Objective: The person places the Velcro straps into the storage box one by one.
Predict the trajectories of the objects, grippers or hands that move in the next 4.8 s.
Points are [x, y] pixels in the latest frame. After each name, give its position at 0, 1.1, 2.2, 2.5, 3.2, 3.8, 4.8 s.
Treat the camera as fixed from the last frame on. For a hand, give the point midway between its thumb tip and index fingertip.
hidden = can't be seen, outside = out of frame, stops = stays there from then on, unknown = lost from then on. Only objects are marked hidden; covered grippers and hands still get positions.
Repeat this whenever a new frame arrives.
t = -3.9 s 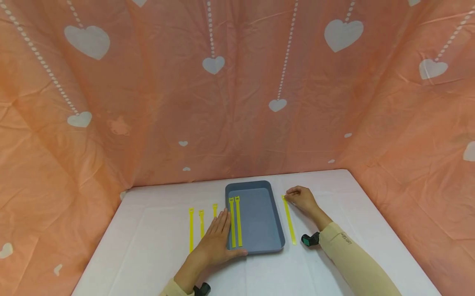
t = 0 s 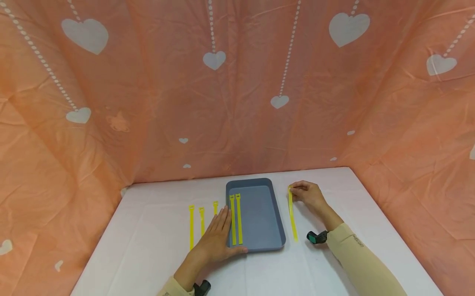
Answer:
yellow Velcro strap: [292, 215] [292, 203] [286, 194] [282, 194] [268, 205] [259, 210] [253, 209]
right hand: [287, 188] [288, 178] [283, 172] [279, 172] [264, 185] [255, 189] [249, 184]

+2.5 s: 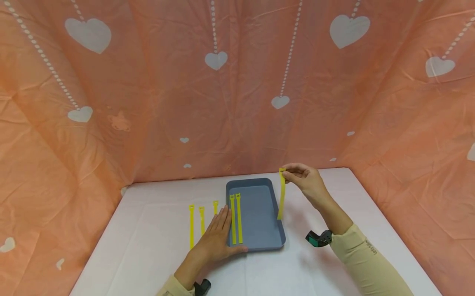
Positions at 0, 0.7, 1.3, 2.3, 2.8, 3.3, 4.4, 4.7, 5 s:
yellow Velcro strap: [283, 194] [268, 204] [259, 209] [253, 209] [250, 214] [248, 217] stops
right hand: [279, 171] [264, 184] [255, 189] [249, 183] [245, 188] [243, 192] stops

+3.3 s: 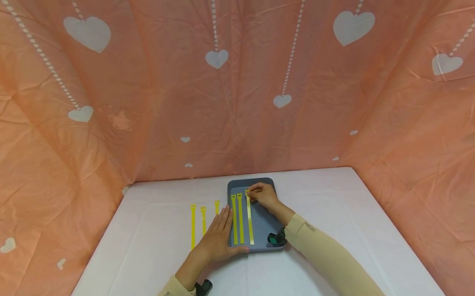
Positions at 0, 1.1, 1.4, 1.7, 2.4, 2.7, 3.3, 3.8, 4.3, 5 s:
right hand: [245, 192] [244, 195] [244, 195] [244, 195] [244, 196] [245, 196] [244, 195] [249, 193] [260, 196] [269, 214]

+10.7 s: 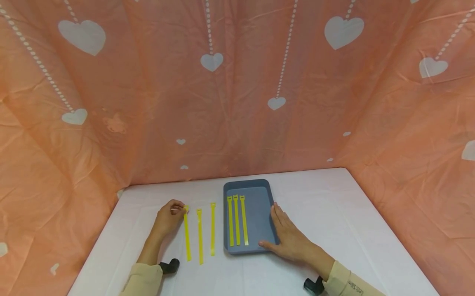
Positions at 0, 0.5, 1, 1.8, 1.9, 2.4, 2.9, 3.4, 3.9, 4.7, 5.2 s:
yellow Velcro strap: [187, 234] [186, 229] [188, 217] [210, 204] [212, 203] [229, 205] [239, 210] [250, 211] [254, 214] stops
left hand: [181, 209] [178, 202] [179, 191] [201, 179] [205, 179] [222, 180] [233, 184] [244, 185] [248, 188] [247, 192] [245, 192]

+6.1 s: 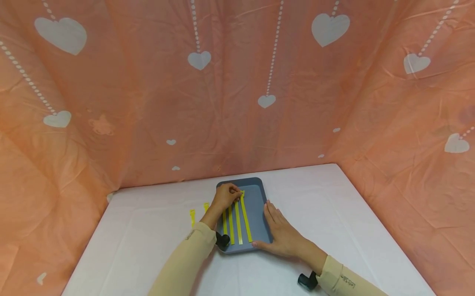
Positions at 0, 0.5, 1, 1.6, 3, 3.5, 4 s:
left hand: [238, 193] [237, 194] [237, 194] [235, 190] [201, 195] [190, 201] [186, 206]

